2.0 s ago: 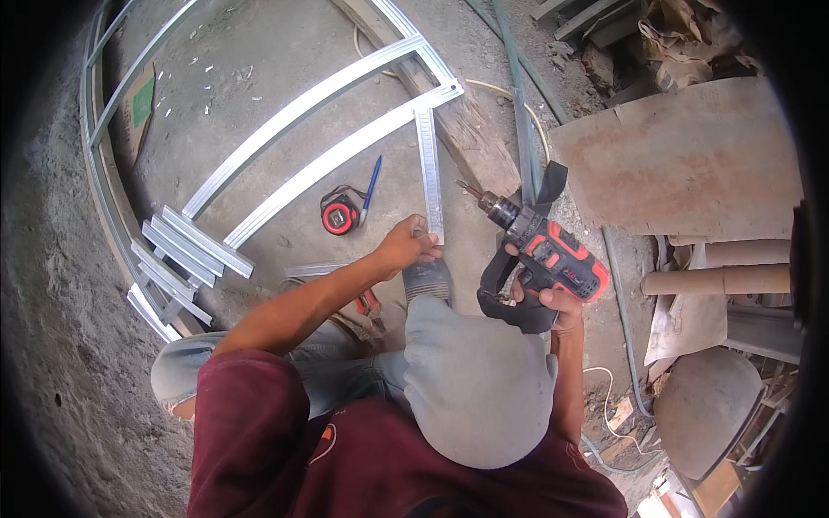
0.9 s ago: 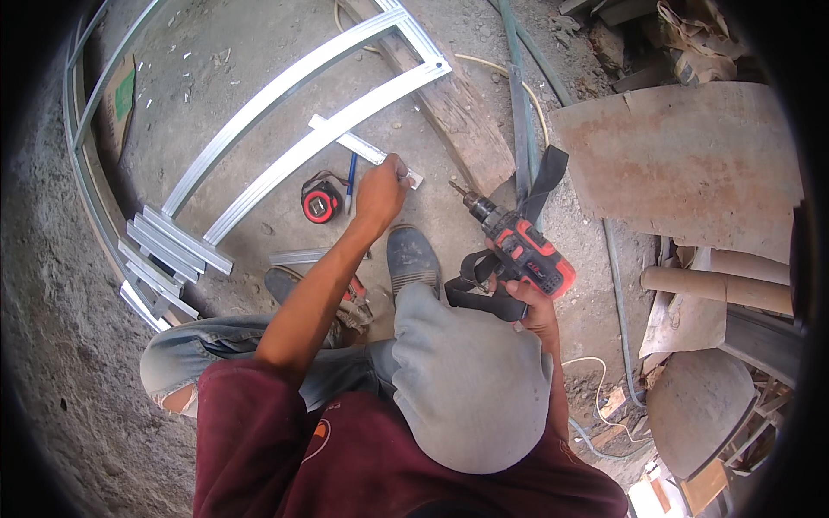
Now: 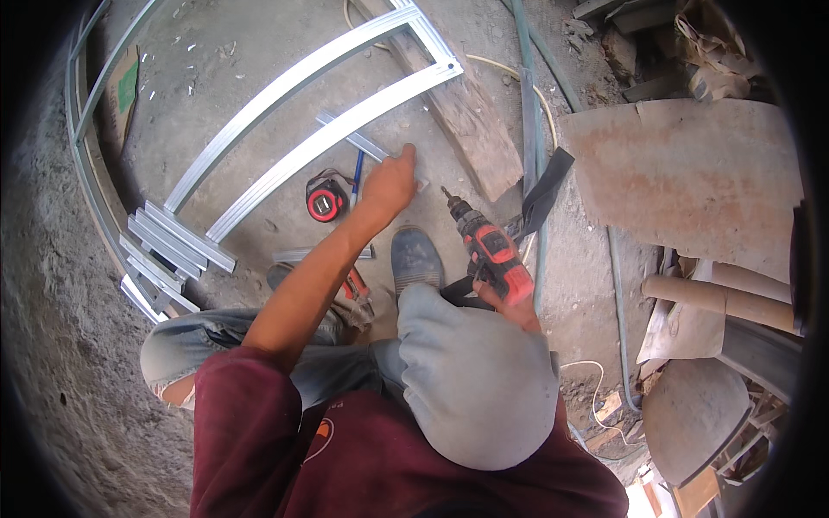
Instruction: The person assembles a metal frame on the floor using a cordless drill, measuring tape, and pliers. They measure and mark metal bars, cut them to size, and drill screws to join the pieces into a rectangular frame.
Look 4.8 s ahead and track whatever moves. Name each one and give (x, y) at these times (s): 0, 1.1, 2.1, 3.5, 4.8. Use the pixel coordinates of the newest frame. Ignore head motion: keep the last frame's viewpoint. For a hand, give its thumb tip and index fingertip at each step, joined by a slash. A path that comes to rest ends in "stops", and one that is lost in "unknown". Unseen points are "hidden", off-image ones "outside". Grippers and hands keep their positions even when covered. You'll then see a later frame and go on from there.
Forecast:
red and black cordless drill: (492, 251) (475, 253) (470, 268) (481, 264) hidden
left hand: (415, 183)/(406, 162) (412, 180)/(404, 154) (409, 176)/(395, 157) (410, 188)/(393, 181) outside
right hand: (476, 288)/(496, 237) (467, 277)/(488, 220) (457, 294)/(491, 241) (473, 302)/(499, 238) unknown

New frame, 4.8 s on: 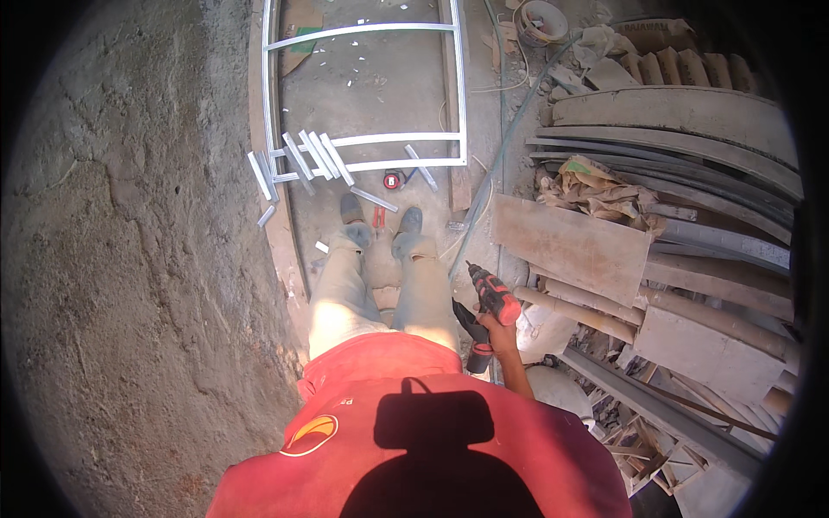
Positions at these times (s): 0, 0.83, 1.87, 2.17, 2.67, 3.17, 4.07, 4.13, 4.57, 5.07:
red and black cordless drill: (494, 298) (480, 299) (452, 224) (449, 217) (452, 221) (464, 222) (455, 227) stops
small dark screw: hidden hidden (429, 186) (429, 180) (435, 182) (444, 176) (438, 184) stops
left hand: (304, 413)/(306, 406) (300, 409)/(302, 400) (428, 178)/(430, 178) (427, 173)/(430, 172) (434, 176)/(436, 175) (429, 159)/(423, 160) (416, 148)/(404, 157) (417, 149)/(406, 157) (413, 143)/(409, 151) (419, 151)/(417, 149)
right hand: (481, 319)/(483, 301) (464, 322)/(466, 305) (439, 235)/(442, 222) (437, 226)/(437, 215) (441, 230)/(442, 216) (453, 233)/(455, 216) (446, 237)/(442, 225) stops

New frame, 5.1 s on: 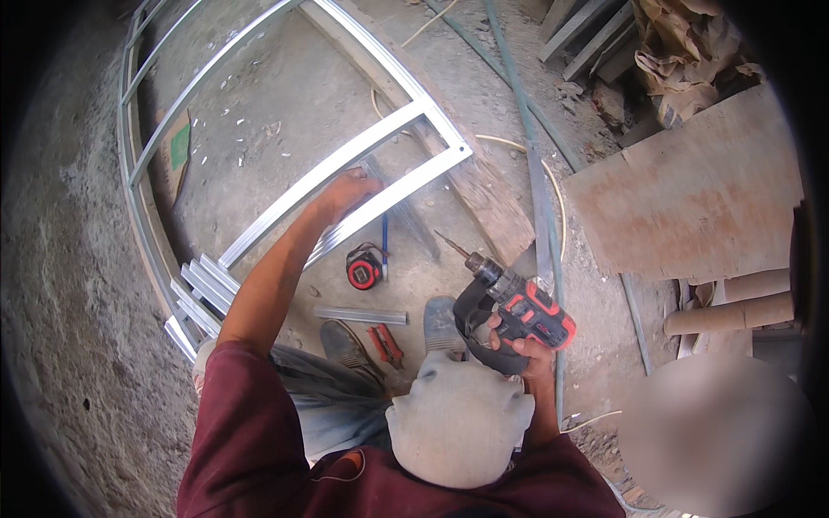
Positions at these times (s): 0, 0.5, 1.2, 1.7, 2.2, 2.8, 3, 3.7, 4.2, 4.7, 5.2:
red and black cordless drill: (528, 307) (520, 298) (516, 295) (500, 290) (502, 283) (495, 265) (492, 259) (486, 251) (479, 251) stops
short silver metal channel: (403, 210) (383, 214) (348, 218) (356, 239) (369, 223) (330, 136) (328, 115) (333, 119) (338, 111) (338, 107) (329, 107)
small dark screw: (439, 234) (432, 227) (433, 229) (410, 228) (413, 221) (405, 195) (406, 180) (405, 165) (397, 169) stops
left hand: (380, 188)/(380, 188) (361, 185)/(363, 189) (317, 193)/(316, 199) (345, 214)/(343, 221) (365, 182)/(365, 192) (323, 95)/(328, 93) (335, 102)/(334, 95) (326, 108)/(316, 90) (324, 92)/(323, 73) (312, 86)/(314, 73) (316, 80)/(320, 74)
right hand: (517, 345)/(503, 307) (512, 337)/(494, 306) (510, 332)/(491, 306) (497, 325)/(478, 296) (494, 321)/(480, 289) (486, 301)/(471, 267) (475, 296)/(461, 262) (466, 282)/(457, 250) (461, 279)/(449, 251) stops

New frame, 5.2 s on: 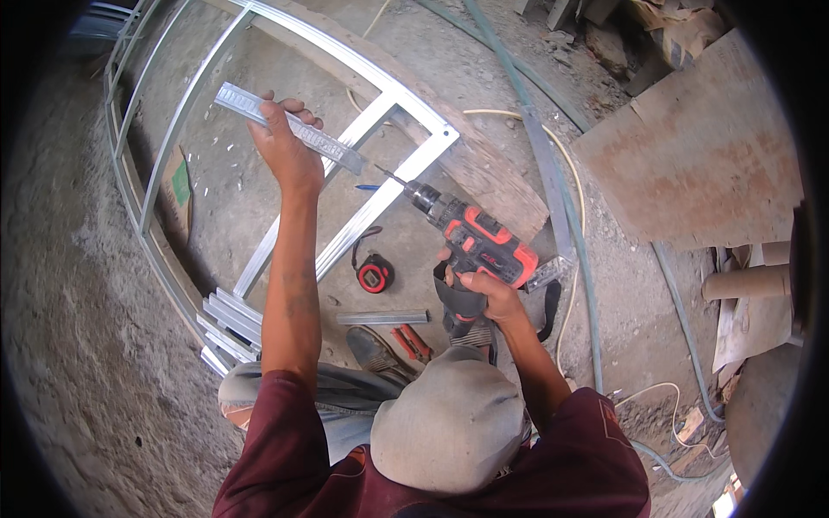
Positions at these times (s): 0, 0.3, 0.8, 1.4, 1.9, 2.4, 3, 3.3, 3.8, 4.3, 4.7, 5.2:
red and black cordless drill: (484, 241) (472, 232) (454, 226) (449, 227) (444, 228) (443, 229) (438, 227) (433, 226) (434, 225) stops
short silver metal channel: (290, 127) (306, 117) (316, 119) (310, 124) (295, 135) (288, 130) (295, 122) (293, 125) (295, 126) (298, 119) stops
small dark screw: (380, 168) (384, 153) (379, 143) (377, 142) (382, 144) (387, 144) (392, 148) hidden hidden hidden hidden hidden
left hand: (270, 103)/(278, 92) (302, 93)/(316, 102) (306, 98)/(326, 104) (361, 124)/(342, 112) (358, 140)/(342, 124) (355, 138)/(337, 125) (357, 134)/(342, 123) (354, 135)/(342, 127) (356, 134)/(344, 122) (360, 133)/(340, 126) (365, 132)/(343, 122) (363, 132)/(344, 120)
right hand: (465, 278)/(453, 243) (449, 267)/(444, 230) (432, 256)/(431, 217) (428, 255)/(426, 217) (420, 256)/(425, 213) (422, 257)/(429, 209) (415, 259)/(422, 211) (410, 254)/(422, 208) (410, 253)/(415, 213) stops

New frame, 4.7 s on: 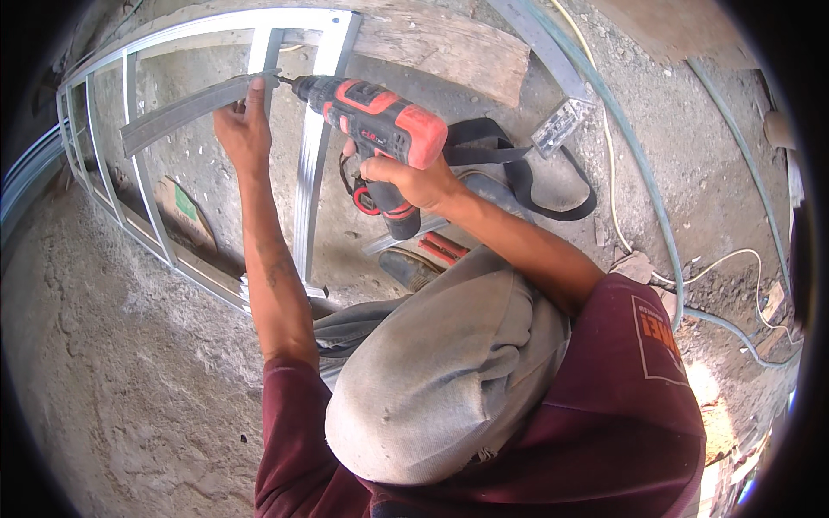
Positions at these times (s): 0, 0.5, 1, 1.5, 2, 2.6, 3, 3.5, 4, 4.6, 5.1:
red and black cordless drill: (382, 122) (383, 116) (380, 118) (373, 124) (375, 120) (372, 119) (371, 117) (367, 116) (360, 118) (358, 128) (402, 136)
short silver metal channel: (194, 109) (196, 108) (198, 107) (196, 107) (193, 103) (192, 104) (193, 106) (193, 105) (195, 107) (204, 105) (211, 104)
right hand: (365, 165)/(349, 122) (366, 161)/(350, 123) (363, 163)/(349, 122) (358, 167)/(347, 122) (361, 164)/(350, 115) (357, 163)/(345, 115) (357, 159)/(348, 122) (355, 161)/(344, 119) (344, 164)/(342, 100) (352, 164)/(347, 91) (396, 180)/(388, 101)

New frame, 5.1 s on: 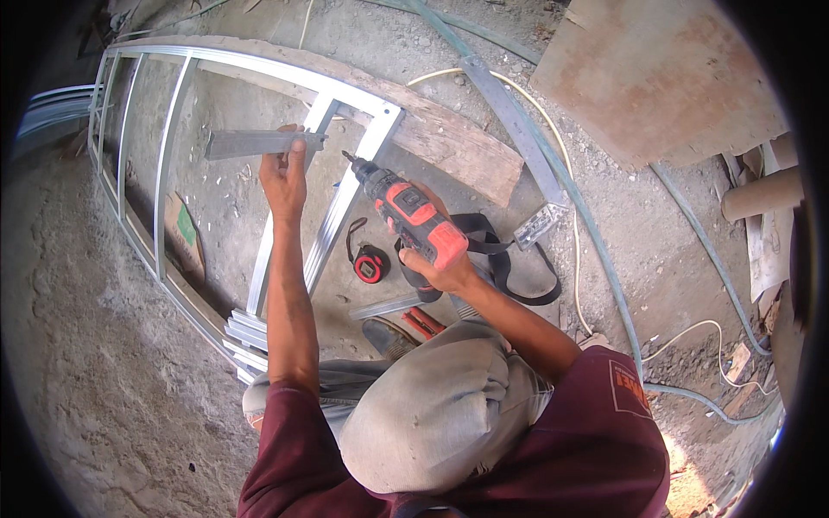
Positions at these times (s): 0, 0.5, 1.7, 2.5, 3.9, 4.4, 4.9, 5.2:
red and black cordless drill: (414, 218) (387, 198) (374, 203) (371, 204) (391, 237) (397, 248) (408, 259) (404, 293)
left hand: (300, 139)/(292, 126) (313, 145)/(301, 137) (311, 146)/(305, 142) (311, 143)/(305, 140) (307, 140)/(301, 132) (306, 148)/(289, 128) (276, 362)/(284, 364) (397, 483)/(404, 474)
right hand: (403, 252)/(410, 187) (380, 229)/(380, 173) (368, 235)/(383, 164) (370, 235)/(378, 164) (393, 264)/(397, 190) (400, 279)/(404, 200) (421, 293)/(391, 218) (433, 354)/(382, 237)

